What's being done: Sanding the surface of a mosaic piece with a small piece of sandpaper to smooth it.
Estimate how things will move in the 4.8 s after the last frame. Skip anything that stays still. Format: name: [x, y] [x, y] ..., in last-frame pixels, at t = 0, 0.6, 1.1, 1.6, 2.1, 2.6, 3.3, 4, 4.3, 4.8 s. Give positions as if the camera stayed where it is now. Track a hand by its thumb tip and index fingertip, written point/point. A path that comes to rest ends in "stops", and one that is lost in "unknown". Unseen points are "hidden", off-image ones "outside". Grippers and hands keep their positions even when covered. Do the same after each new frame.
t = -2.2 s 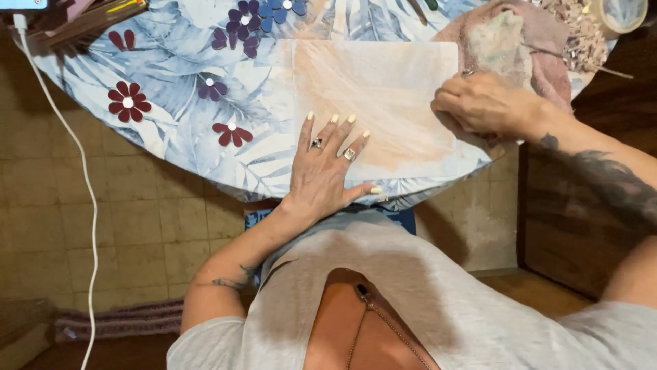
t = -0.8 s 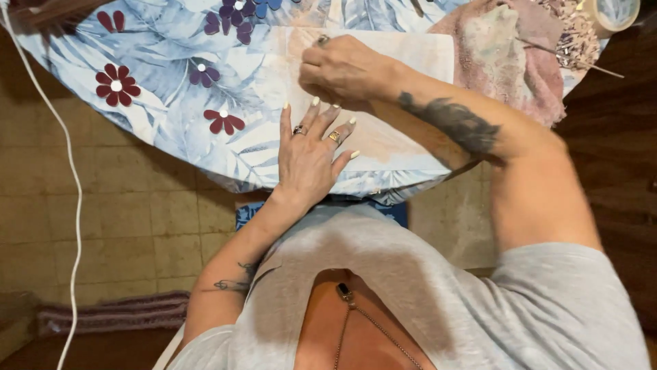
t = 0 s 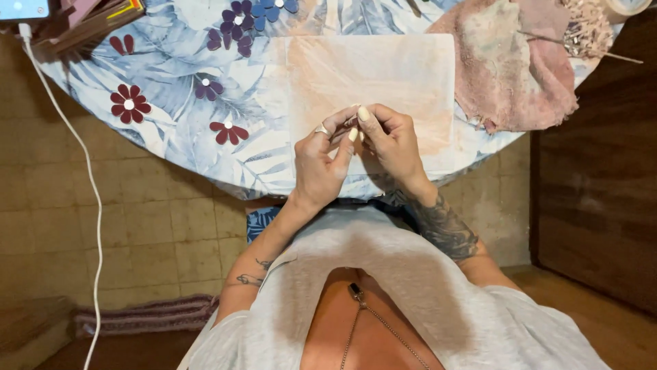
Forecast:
dark red petal-shaped mosaic piece: [332, 106] [354, 125] [334, 106] [257, 112] [251, 122] [250, 125] [250, 117] stops
dark red petal-shaped mosaic piece: [128, 43] [128, 43] [128, 43] hidden hidden hidden hidden hidden [294, 76] [381, 119]
left hand: [351, 134]/[352, 106] [346, 129]/[349, 108] [323, 144]/[317, 120] [292, 168]/[314, 163] [295, 174]/[307, 168] [297, 172]/[306, 163] [295, 170]/[310, 162] [280, 169]/[289, 159] [312, 125]/[278, 96] [384, 123]/[374, 106]
right hand: [362, 111]/[354, 127] [370, 132]/[354, 129] [335, 106]/[329, 99] [248, 114]/[251, 106] [247, 122]/[243, 115] [244, 124]/[243, 117] [214, 87]/[224, 83] unknown

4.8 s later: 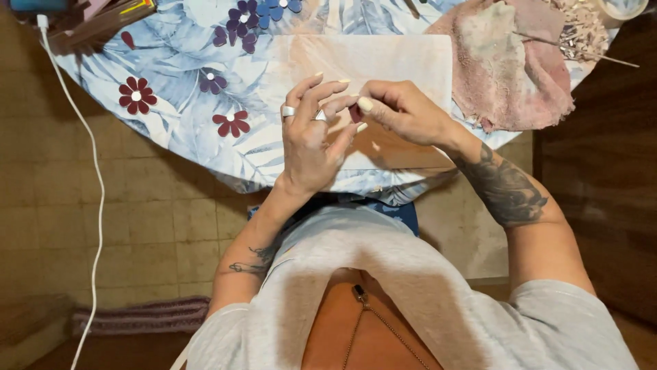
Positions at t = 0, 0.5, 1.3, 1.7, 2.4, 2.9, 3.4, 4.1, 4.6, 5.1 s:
dark red petal-shaped mosaic piece: [355, 112] hidden hidden hidden hidden hidden hidden [404, 116] [400, 119] hidden
left hand: [363, 120]/[353, 103] [367, 173]/[361, 136] [363, 181]/[359, 140] [367, 183]/[360, 139] [367, 182]/[361, 135] [370, 184]/[361, 136] [370, 189]/[360, 136] [378, 138]/[370, 125] [388, 132]/[380, 121] [371, 160]/[367, 126]
right hand: [356, 104]/[360, 115] [410, 136]/[418, 134] [405, 128]/[411, 133] [358, 89]/[366, 97] [385, 114]/[389, 117] [319, 58]/[323, 62] [321, 73]/[327, 70] [405, 120]/[406, 131] [391, 122]/[397, 135] [409, 135]/[418, 137]

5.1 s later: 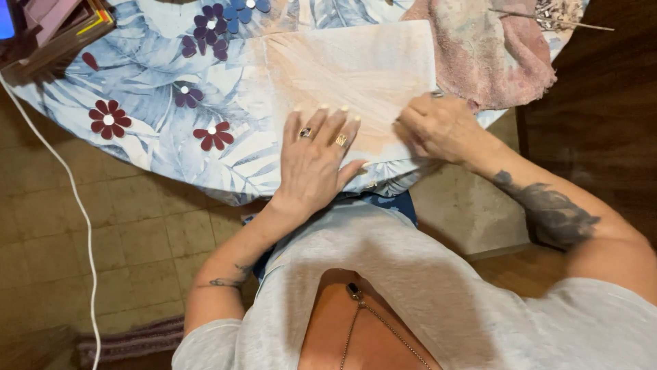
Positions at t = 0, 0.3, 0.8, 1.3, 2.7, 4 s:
left hand: [365, 159]/[356, 124] [353, 175]/[346, 134] [353, 183]/[346, 133] [353, 184]/[344, 136] [353, 174]/[343, 132] [354, 177]/[341, 132]
right hand: [400, 128]/[409, 128] [326, 86]/[332, 87] [399, 125]/[410, 126] [353, 102]/[377, 106] [355, 117]/[369, 114] [433, 109]/[442, 111]

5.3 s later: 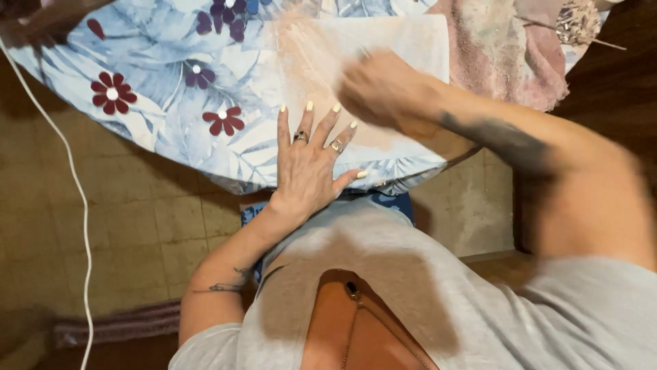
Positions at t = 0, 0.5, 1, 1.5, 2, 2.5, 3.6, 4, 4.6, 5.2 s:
left hand: [361, 170]/[352, 127] [361, 175]/[353, 125] [361, 179]/[352, 127] [363, 178]/[353, 125] [374, 130]/[373, 114] [370, 157]/[359, 120] [376, 142]/[391, 101] [379, 132]/[390, 98] [367, 151]/[362, 117] [362, 159]/[359, 122]
right hand: [343, 87]/[363, 93] [312, 40]/[319, 46] [361, 107]/[373, 107] [439, 120]/[441, 115] [374, 114]/[375, 125] [420, 124]/[423, 118] [387, 115]/[385, 121] [386, 114]/[388, 124] [428, 116]/[434, 116] [399, 114]/[408, 121]

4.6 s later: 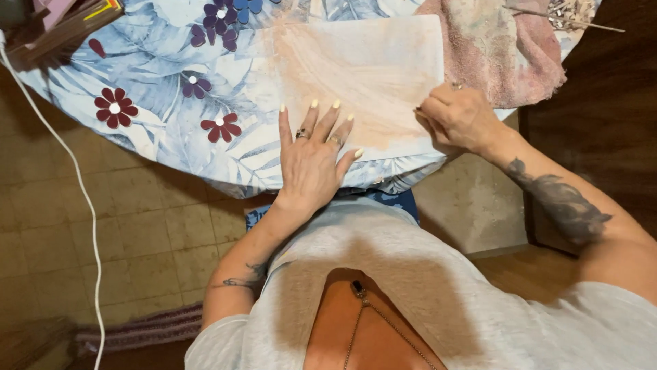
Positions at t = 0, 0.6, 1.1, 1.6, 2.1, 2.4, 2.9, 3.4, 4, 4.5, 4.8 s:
left hand: [360, 151]/[354, 118] [357, 158]/[352, 123] [356, 160]/[351, 122] [357, 163]/[349, 122] [363, 169]/[347, 121] [363, 169]/[348, 121] [365, 173]/[348, 122] [363, 175]/[345, 121] [369, 176]/[349, 123] [352, 116]/[364, 90] [363, 124]/[369, 94]
right hand: [422, 113]/[428, 112] [391, 112]/[400, 119] [301, 52]/[319, 60] [329, 68]/[339, 76] [396, 108]/[407, 115] [299, 48]/[311, 51] [317, 53]/[329, 59] [381, 108]/[394, 113] [458, 120]/[453, 115] [368, 100]/[363, 120] [370, 106]/[366, 124]

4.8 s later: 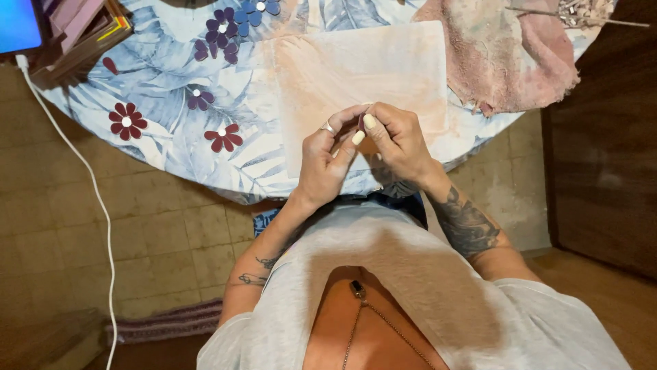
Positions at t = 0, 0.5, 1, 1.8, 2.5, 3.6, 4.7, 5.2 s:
dark red petal-shaped mosaic piece: [361, 122] hidden hidden [357, 131] [352, 129] hidden [344, 114] [343, 115]
left hand: [358, 134]/[363, 104] [357, 163]/[354, 124] [360, 165]/[354, 127] [351, 119]/[363, 115] [339, 135]/[344, 123] [352, 155]/[345, 127] [329, 126]/[337, 99] [325, 123]/[335, 99]
right hand: [365, 116]/[362, 133] [378, 112]/[392, 113] [430, 127]/[433, 123] [363, 126]/[356, 139] [362, 115]/[354, 137] [303, 76]/[316, 81] [356, 108]/[340, 125] [353, 119]/[343, 129]

